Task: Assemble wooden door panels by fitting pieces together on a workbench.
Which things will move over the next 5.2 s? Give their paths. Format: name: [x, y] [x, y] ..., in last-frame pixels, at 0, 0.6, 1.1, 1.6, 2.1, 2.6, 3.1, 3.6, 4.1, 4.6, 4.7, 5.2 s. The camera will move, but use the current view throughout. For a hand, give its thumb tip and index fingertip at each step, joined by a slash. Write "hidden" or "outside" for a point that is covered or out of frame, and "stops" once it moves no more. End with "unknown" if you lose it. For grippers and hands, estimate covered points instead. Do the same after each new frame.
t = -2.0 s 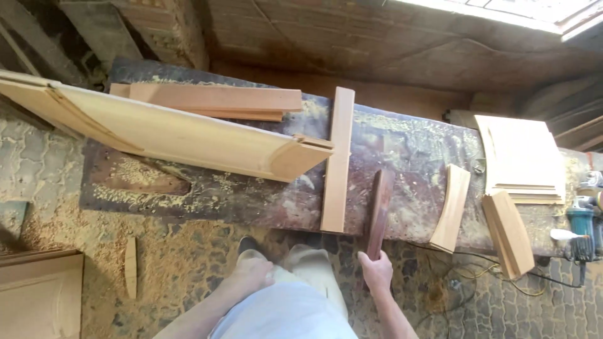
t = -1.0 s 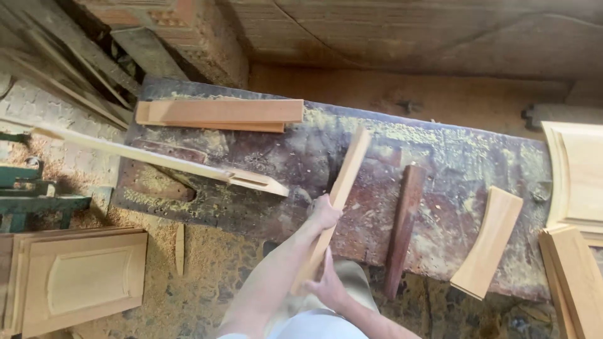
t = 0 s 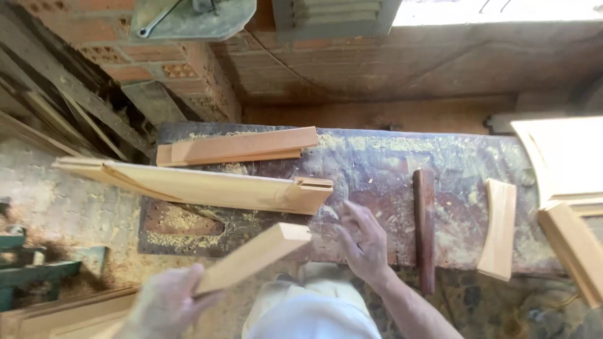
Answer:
long light wooden frame strip: [207, 281] [220, 172] [224, 171] [224, 169] [224, 169] [210, 166] [188, 175] [189, 177] [218, 171] [208, 178] [212, 178] [196, 174]
left hand: [221, 293]/[203, 284] [214, 196]/[198, 172] [217, 193]/[199, 171] [212, 193]/[196, 168] [213, 193]/[197, 168] [181, 190]/[162, 166] [195, 190]/[184, 162] [201, 194]/[188, 165] [196, 197]/[178, 170] [184, 202]/[165, 181] [192, 202]/[180, 178] [211, 190]/[200, 167]
right hand: [337, 228]/[342, 203] [317, 214]/[343, 183] [315, 213]/[341, 183] [313, 216]/[342, 183] [313, 221]/[343, 183] [313, 221]/[341, 184] [402, 239]/[420, 237] [386, 223]/[404, 209] [313, 195]/[319, 171] [315, 197]/[318, 177] [315, 199]/[318, 178] [390, 218]/[412, 212]

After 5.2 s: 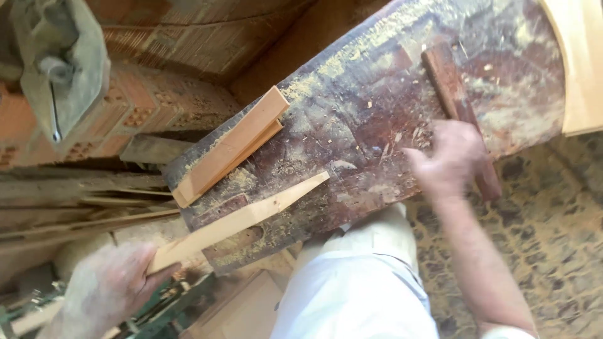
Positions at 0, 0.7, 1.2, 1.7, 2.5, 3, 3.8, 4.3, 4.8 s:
wooden cabinet door with raised panel: [232, 219] [232, 219] [232, 219] [232, 219] [232, 219] [210, 225] [192, 250] [207, 229] [187, 255]
long light wooden frame strip: [165, 256] [144, 264] [140, 274] [137, 277] [103, 291] [144, 227] [139, 247] [141, 234] [148, 245]
dark hardwood striking bar: [462, 118] [444, 80] [440, 140] [359, 198] [148, 168] [111, 319] [170, 294] [175, 299] outside
left hand: [178, 270]/[154, 258] [184, 262]/[170, 245] [188, 259]/[172, 246] [191, 256]/[175, 243] [143, 293]/[144, 253] outside/[98, 316] [168, 296]/[161, 279] [166, 305]/[158, 279] outside
right hand: [399, 152]/[424, 131] [489, 266]/[518, 188] outside/[540, 272] [442, 315]/[447, 222] [222, 249]/[204, 203] [225, 210]/[223, 182] [216, 230]/[222, 199] [213, 218]/[212, 184] [184, 239]/[163, 211]

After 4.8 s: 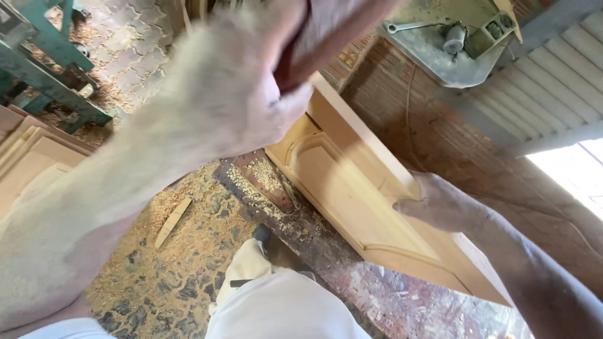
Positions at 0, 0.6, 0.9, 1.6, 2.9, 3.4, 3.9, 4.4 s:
wooden cabinet door with raised panel: [353, 198] [353, 198] [353, 201] [360, 202] [320, 176] [283, 109] [340, 185] [331, 188]
long light wooden frame strip: [391, 179] [389, 176] [387, 177] [393, 183] [361, 170] [324, 115] [387, 181] [351, 148]
dark hardwood striking bar: [320, 42] [230, 131] [372, 69] [298, 142] [412, 275] outside [346, 242] [238, 185]
left hand: [297, 88]/[299, 27] [292, 109]/[309, 68] [314, 102]/[338, 50] [295, 154]/[307, 94] [394, 281]/[393, 251] [510, 328]/[554, 280] [309, 263]/[311, 239] [250, 190]/[232, 177]
right hand: [394, 205]/[389, 166] [392, 206]/[390, 173] [387, 199]/[386, 173] [460, 235]/[459, 214] [459, 274]/[431, 267] [434, 288]/[430, 274] [470, 303]/[464, 261] [353, 179]/[359, 163]

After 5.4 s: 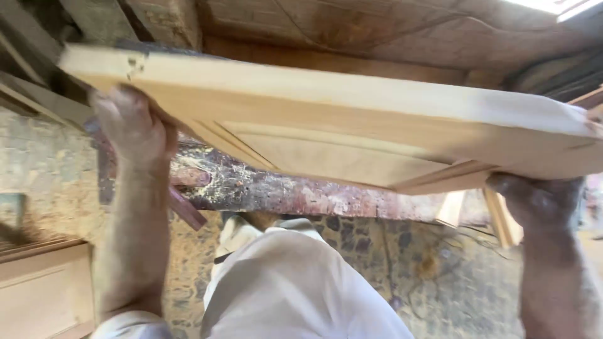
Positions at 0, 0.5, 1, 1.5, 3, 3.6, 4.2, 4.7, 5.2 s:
wooden cabinet door with raised panel: [325, 151] [291, 142] [268, 134] [275, 145] [287, 160] [288, 149] [287, 132] [301, 129] [307, 137]
long light wooden frame strip: [165, 118] [161, 120] [136, 102] [144, 112] [180, 135] [164, 130] [170, 95] [196, 96] [209, 99]
dark hardwood striking bar: [165, 193] [165, 193] [148, 170] [128, 338] outside outside outside [33, 222] [68, 175]
left hand: [122, 83]/[143, 95] [114, 109]/[125, 103] [177, 188]/[152, 181] [115, 257]/[44, 206] [238, 212]/[222, 158] [154, 203]/[126, 107] [42, 212]/outside [69, 171]/[67, 147] [124, 202]/[107, 148]
right hand: [491, 174]/[522, 128] [401, 156]/[400, 147] [408, 153]/[423, 143] [376, 145]/[386, 133] [383, 147]/[393, 130] [393, 142]/[404, 131] [432, 133]/[443, 118] [482, 135]/[463, 119] [497, 153]/[487, 121]

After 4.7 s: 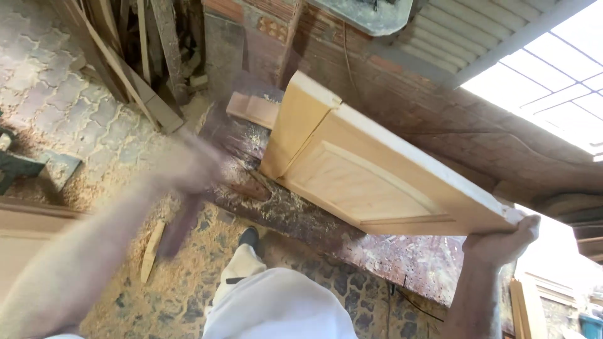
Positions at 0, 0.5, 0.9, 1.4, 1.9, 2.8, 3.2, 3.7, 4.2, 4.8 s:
wooden cabinet door with raised panel: [367, 179] [367, 188] [360, 192] [344, 178] [332, 180] [323, 182] [307, 154] [343, 175] [364, 191] [351, 191]
long light wooden frame strip: [292, 127] [296, 133] [277, 139] [263, 125] [246, 119] [334, 155] [335, 133] [349, 148] [371, 163] [385, 172]
dark hardwood striking bar: [203, 174] [230, 152] [227, 186] [222, 201] [226, 222] [183, 276] [227, 282] [214, 253] [343, 205] [412, 277]
left hand: [213, 150]/[211, 132] [237, 186]/[233, 143] [239, 204]/[241, 170] [236, 205]/[235, 181] [240, 228]/[239, 204] [197, 278]/[186, 264] [233, 304]/[222, 287] [271, 267]/[254, 234] [343, 237]/[330, 196] [419, 316]/[412, 301]
right hand: [541, 227]/[520, 210] [552, 247]/[541, 219] [563, 256]/[534, 224] [469, 226]/[464, 215] [395, 223]/[400, 219] [365, 191]/[388, 177] [355, 158]/[362, 150] [415, 199]/[419, 190] [411, 200]/[418, 196] [411, 198]/[408, 167]

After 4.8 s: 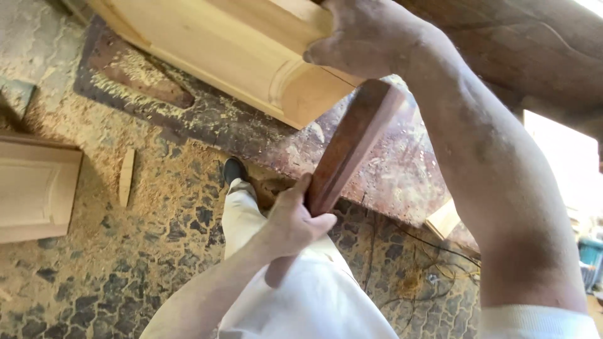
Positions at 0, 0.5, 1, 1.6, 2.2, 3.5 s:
wooden cabinet door with raised panel: [217, 47] [218, 42] [214, 39] [184, 13] [185, 28] [224, 46]
long light wooden frame strip: [269, 14] outside outside outside outside outside
dark hardwood striking bar: [330, 179] [310, 202] outside [307, 71] outside outside
left hand: [330, 223]/[327, 207] [307, 234]/[304, 200] [99, 180]/[51, 116] [295, 103]/[301, 47] outside outside
right hand: [311, 58]/[313, 9] [311, 41]/[317, 16] [309, 89]/[306, 76] [309, 91]/[309, 76] [310, 61]/[331, 25] [329, 67]/[355, 41]

